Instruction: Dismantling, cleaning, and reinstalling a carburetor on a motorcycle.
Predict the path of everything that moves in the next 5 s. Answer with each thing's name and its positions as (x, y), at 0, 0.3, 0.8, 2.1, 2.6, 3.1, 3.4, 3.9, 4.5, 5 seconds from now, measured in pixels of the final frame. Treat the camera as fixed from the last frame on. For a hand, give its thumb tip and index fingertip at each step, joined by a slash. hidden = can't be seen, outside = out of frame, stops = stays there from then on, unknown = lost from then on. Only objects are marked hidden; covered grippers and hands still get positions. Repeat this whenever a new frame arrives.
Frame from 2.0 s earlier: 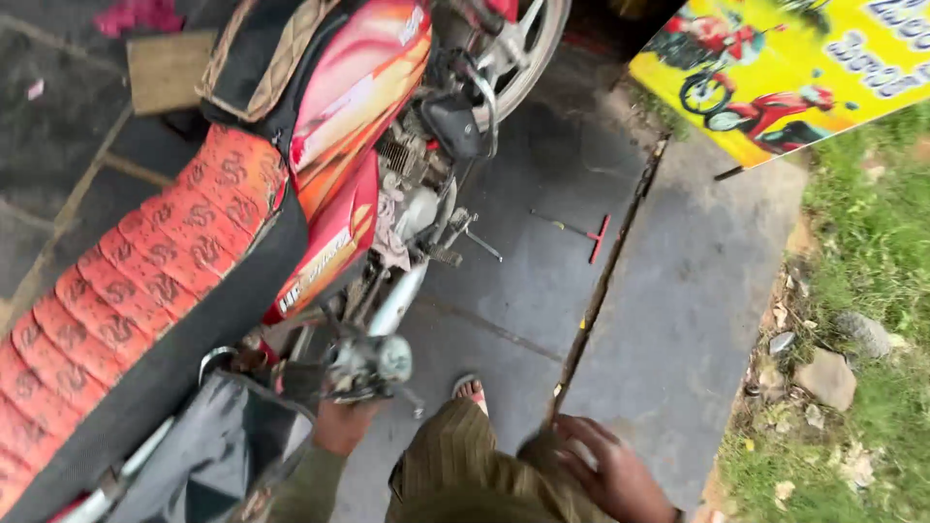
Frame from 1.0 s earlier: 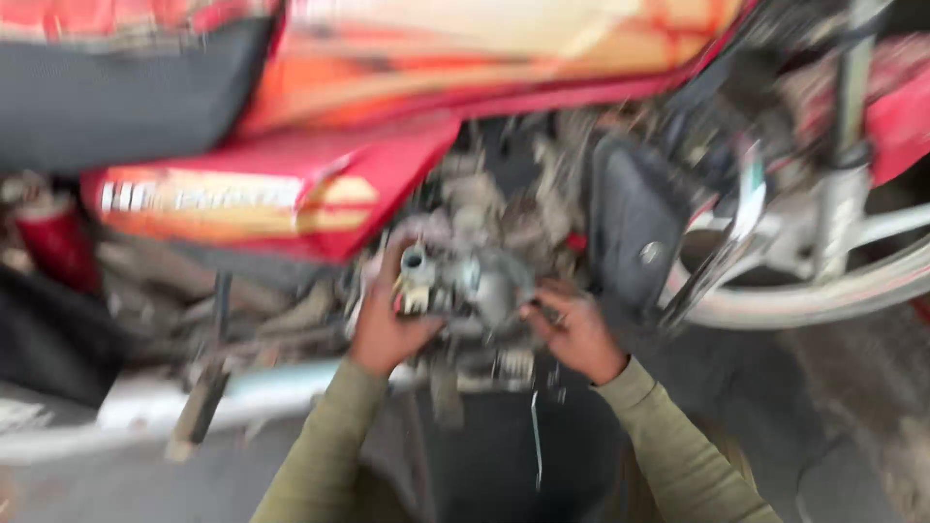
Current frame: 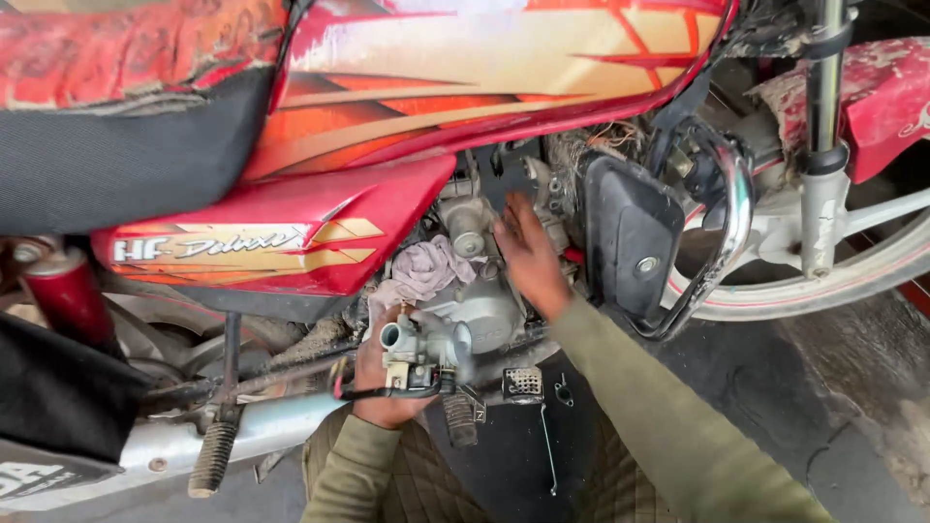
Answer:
silver carburetor with hose: (421, 353) (401, 372) (393, 374) (519, 261) (521, 261) (515, 258) (513, 257) (511, 257) stops
throttle cable with spring and slide: hidden hidden (500, 166) (492, 176) (499, 176) (504, 182) (503, 189) stops
left hand: (448, 372)/(404, 306) (425, 405)/(398, 325) (384, 373)/(381, 345) (521, 290)/(487, 242) (523, 288)/(487, 245) (522, 285)/(485, 243) stops
right hand: (499, 229)/(513, 196) (496, 167)/(505, 154) (500, 178)/(496, 178) (502, 186)/(504, 166) (508, 204)/(524, 174) (512, 208)/(530, 177) (511, 214)/(526, 186) (511, 221)/(525, 190) (501, 206)/(497, 208) (506, 214)/(502, 213)

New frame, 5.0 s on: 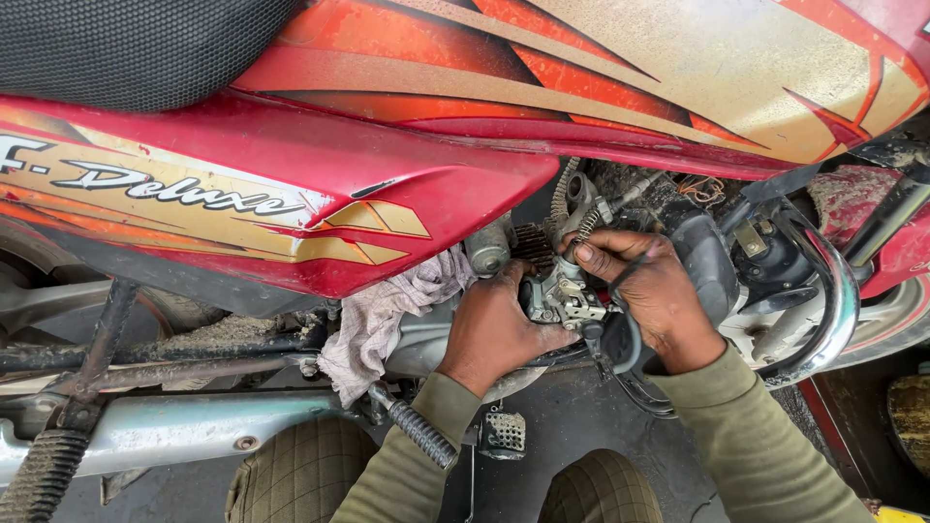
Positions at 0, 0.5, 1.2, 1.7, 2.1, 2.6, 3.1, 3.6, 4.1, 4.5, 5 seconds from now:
silver carburetor with hose: (562, 296) (561, 285) (551, 278) (543, 277) stops
throttle cable with spring and slide: (586, 228) (578, 224) (584, 225) (590, 226) (574, 255) (571, 251) (571, 251) (562, 257) stops
left hand: (573, 340)/(533, 273) (567, 325)/(527, 262) (550, 313)/(507, 243) (528, 308)/(503, 241) (525, 310)/(506, 243) (527, 314)/(517, 277) (534, 317)/(515, 296) (531, 319)/(510, 291) (527, 314)/(500, 276) (522, 314)/(507, 278) (531, 314)/(512, 292)
right hand: (580, 252)/(568, 245) (583, 230)/(566, 229) (587, 246)/(574, 234) (620, 252)/(624, 233) (588, 277)/(562, 234) (584, 259)/(560, 235) (583, 258)/(563, 231) (582, 264)/(551, 242) (577, 265)/(557, 239) (589, 261)/(559, 241) (578, 263)/(556, 239)

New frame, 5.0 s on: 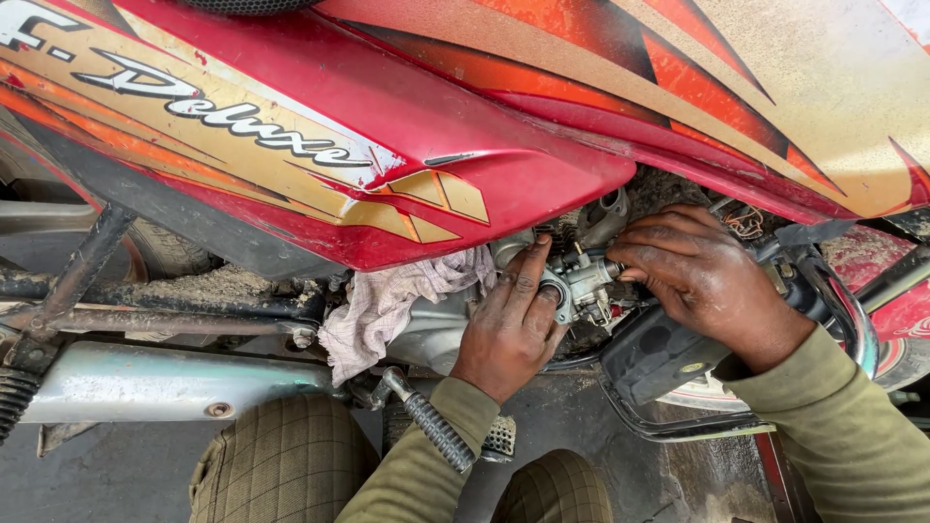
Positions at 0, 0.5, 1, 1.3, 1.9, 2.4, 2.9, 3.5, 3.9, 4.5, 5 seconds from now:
left hand: (561, 323)/(549, 297) (558, 323)/(547, 295) (556, 324)/(546, 292) (552, 322)/(544, 293) (547, 316)/(542, 286) (542, 305)/(540, 265) (542, 304)/(542, 265) (539, 298)/(536, 261) (533, 306)/(532, 267) (533, 307)/(536, 270) (535, 304)/(541, 274)
right hand: (629, 280)/(614, 252) (630, 280)/(611, 253) (637, 280)/(609, 251) (633, 282)/(604, 254) (618, 289)/(610, 250) (613, 287)/(610, 253) (616, 282)/(614, 249) (621, 275)/(616, 245) (623, 287)/(623, 255) (619, 305)/(618, 254) (625, 303)/(630, 272)

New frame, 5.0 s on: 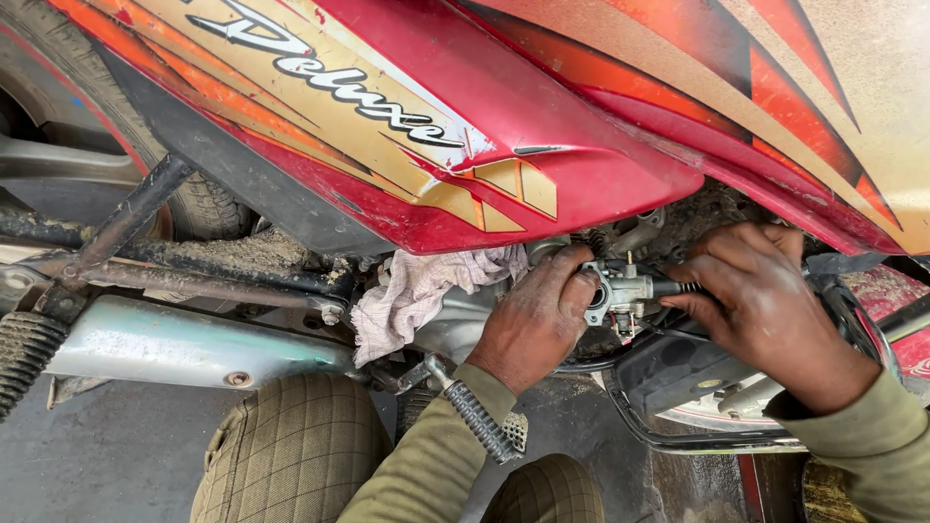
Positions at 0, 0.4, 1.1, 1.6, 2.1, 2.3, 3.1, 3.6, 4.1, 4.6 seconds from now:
silver carburetor with hose: (619, 293) (623, 301) (626, 301) (624, 302) (626, 305) (629, 310) (633, 313) (627, 306) (648, 311) (641, 312)
throttle cable with spring and slide: (679, 288) (672, 295) (684, 297) (681, 298) (687, 300) (691, 307) (695, 310) (685, 301) (714, 305) (699, 308)
left hand: (577, 303)/(589, 274) (592, 304)/(595, 281) (592, 305)/(593, 279) (591, 304)/(593, 282) (591, 335)/(597, 289) (593, 339)/(598, 290) (601, 350)/(605, 298) (589, 315)/(601, 283) (605, 332)/(616, 249) (600, 330)/(614, 266)
right hand: (670, 310)/(678, 280) (682, 313)/(677, 288) (671, 319)/(674, 284) (671, 321)/(674, 284) (673, 323)/(677, 289) (676, 329)/(682, 296) (683, 332)/(687, 296) (673, 323)/(677, 291) (694, 324)/(708, 293) (678, 318)/(696, 292)

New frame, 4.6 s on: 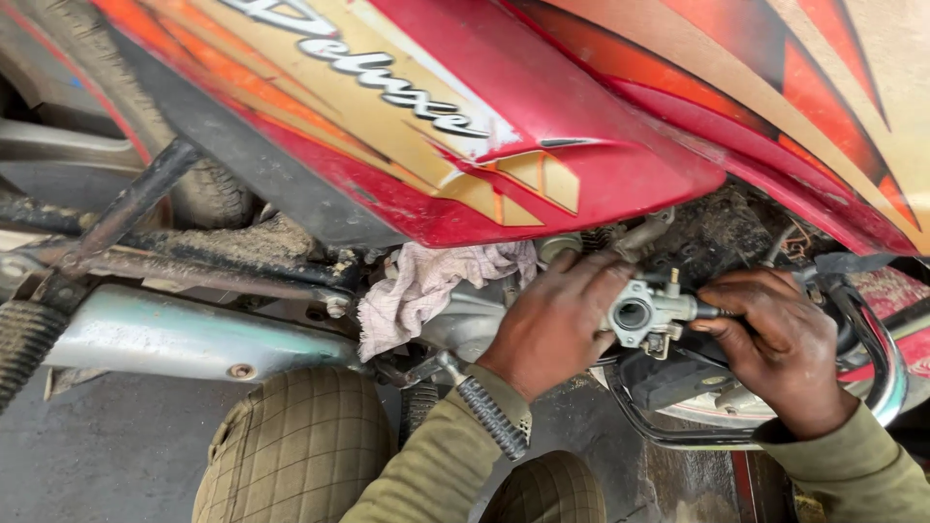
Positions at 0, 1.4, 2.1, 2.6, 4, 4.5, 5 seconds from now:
silver carburetor with hose: (654, 312) (619, 301) (616, 303) (621, 302) stops
throttle cable with spring and slide: (712, 309) (736, 287) (714, 290) (716, 288) (724, 288) (734, 291) (711, 290)
left hand: (611, 330)/(628, 266) (615, 333)/(613, 267) (617, 332)/(608, 267) (623, 332)/(613, 269) stops
right hand: (691, 319)/(710, 293) (741, 312)/(734, 281) (724, 316)/(718, 284) (733, 317)/(723, 277) (737, 311)/(747, 285) (756, 316)/(744, 277) (719, 308)/(729, 292)

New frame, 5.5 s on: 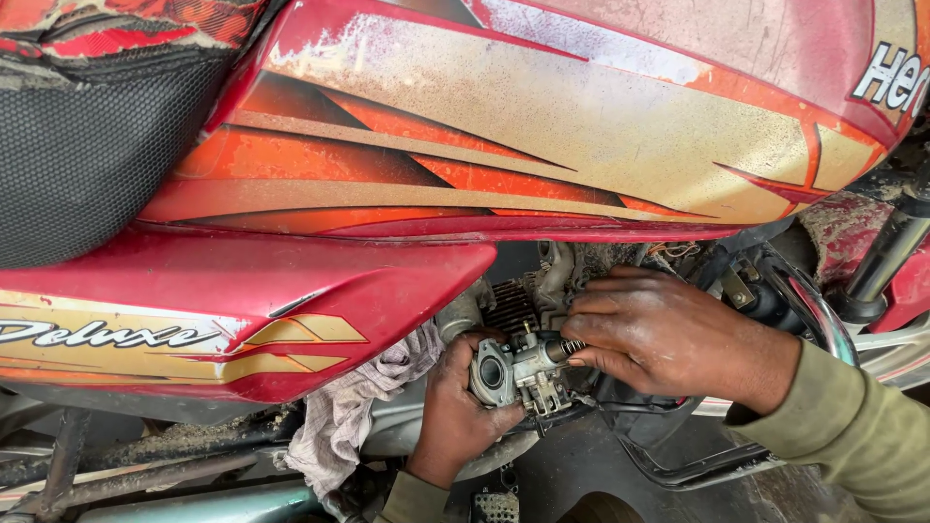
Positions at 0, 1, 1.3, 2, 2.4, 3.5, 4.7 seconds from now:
left hand: (523, 406)/(498, 345) (522, 407)/(495, 344) (508, 398)/(487, 345) (500, 405)/(471, 330) (489, 402)/(463, 336) (498, 407)/(490, 383) (499, 406)/(471, 380)
right hand: (582, 369)/(569, 336) (571, 374)/(555, 341) (571, 371)/(554, 335) (572, 360)/(554, 328) (569, 364)/(552, 332) stops

